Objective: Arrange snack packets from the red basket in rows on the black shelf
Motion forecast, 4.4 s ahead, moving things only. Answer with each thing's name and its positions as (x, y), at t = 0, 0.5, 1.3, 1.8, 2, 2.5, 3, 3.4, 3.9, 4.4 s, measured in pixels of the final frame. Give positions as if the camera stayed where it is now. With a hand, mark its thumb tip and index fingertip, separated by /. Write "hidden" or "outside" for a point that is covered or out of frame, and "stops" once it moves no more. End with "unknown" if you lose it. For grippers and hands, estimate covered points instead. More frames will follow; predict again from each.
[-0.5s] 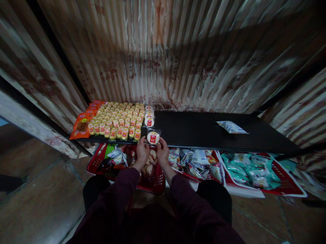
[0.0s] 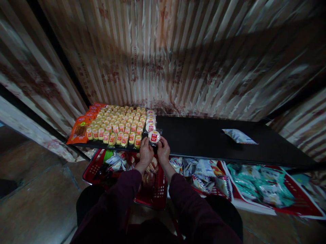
round white cake packet with red label: (154, 137) (152, 132) (150, 131) (150, 131) (149, 131) (150, 131) hidden hidden hidden hidden
left hand: (149, 147)/(150, 138) (151, 145)/(152, 135) (152, 143)/(153, 135) (151, 143)/(152, 134) (150, 143)/(151, 134) (149, 142)/(150, 135) (153, 133)/(153, 125) (155, 123)/(154, 118) stops
right hand: (160, 142)/(160, 137) (158, 136)/(157, 132) (155, 136)/(154, 132) (154, 133)/(155, 128) (153, 133)/(155, 128) (154, 128)/(157, 125) (159, 122)/(158, 121) (159, 119)/(157, 118) (159, 117)/(157, 117) (161, 116)/(159, 117)

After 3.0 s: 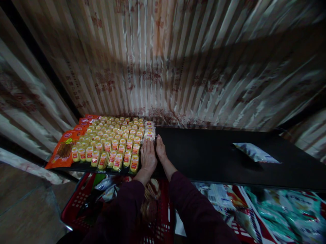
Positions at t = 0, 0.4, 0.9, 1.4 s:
left hand: (152, 151)/(152, 140) (154, 138)/(152, 131) stops
right hand: (159, 137)/(157, 135) (159, 132)/(156, 131) (158, 131)/(156, 129) (161, 129)/(158, 129)

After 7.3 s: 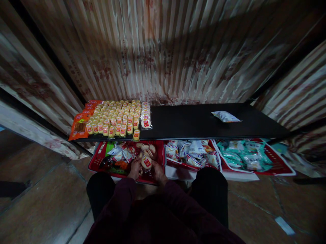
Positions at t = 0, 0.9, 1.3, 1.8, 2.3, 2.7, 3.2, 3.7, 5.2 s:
round white cake packet with red label: (147, 163) (146, 159) (146, 157) (146, 156) (143, 157) (143, 157) (147, 156) (149, 158) (149, 142)
left hand: (143, 160)/(142, 159) (144, 161)/(142, 155) (145, 161)/(141, 158) (146, 157)/(146, 157) (142, 160)/(142, 160) (141, 159)/(142, 158) (149, 165)/(150, 160) (147, 164)/(146, 158) (143, 148)/(144, 144)
right hand: (150, 161)/(149, 160) (149, 163)/(149, 160) (149, 162)/(150, 159) (149, 160)/(148, 157) (148, 163)/(147, 160) (149, 162)/(149, 160) (151, 160)/(149, 160) (151, 161)/(150, 160) (153, 146)/(154, 141)

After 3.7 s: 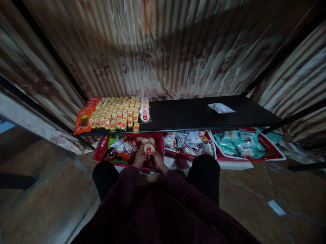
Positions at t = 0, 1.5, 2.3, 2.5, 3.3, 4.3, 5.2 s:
round white cake packet with red label: (149, 149) (148, 134) (148, 122) (147, 121) (146, 119) stops
left hand: (147, 154)/(146, 149) (143, 140)/(144, 136) (144, 130)/(144, 124) (145, 128)/(145, 122) (146, 127)/(145, 121) (145, 124)/(145, 120) (141, 126)/(143, 123)
right hand: (151, 151)/(150, 151) (152, 136)/(153, 133) (153, 125)/(153, 123) (153, 124)/(152, 122) (151, 122)/(151, 120) (149, 120)/(150, 116) (147, 122)/(147, 120)

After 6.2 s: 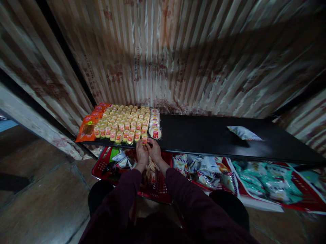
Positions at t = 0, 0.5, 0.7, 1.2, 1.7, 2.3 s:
right hand: (148, 144)/(147, 140) (148, 143)/(145, 139) (148, 143)/(145, 139) (148, 144)/(144, 139) (148, 145)/(145, 140) (159, 139)/(159, 133)

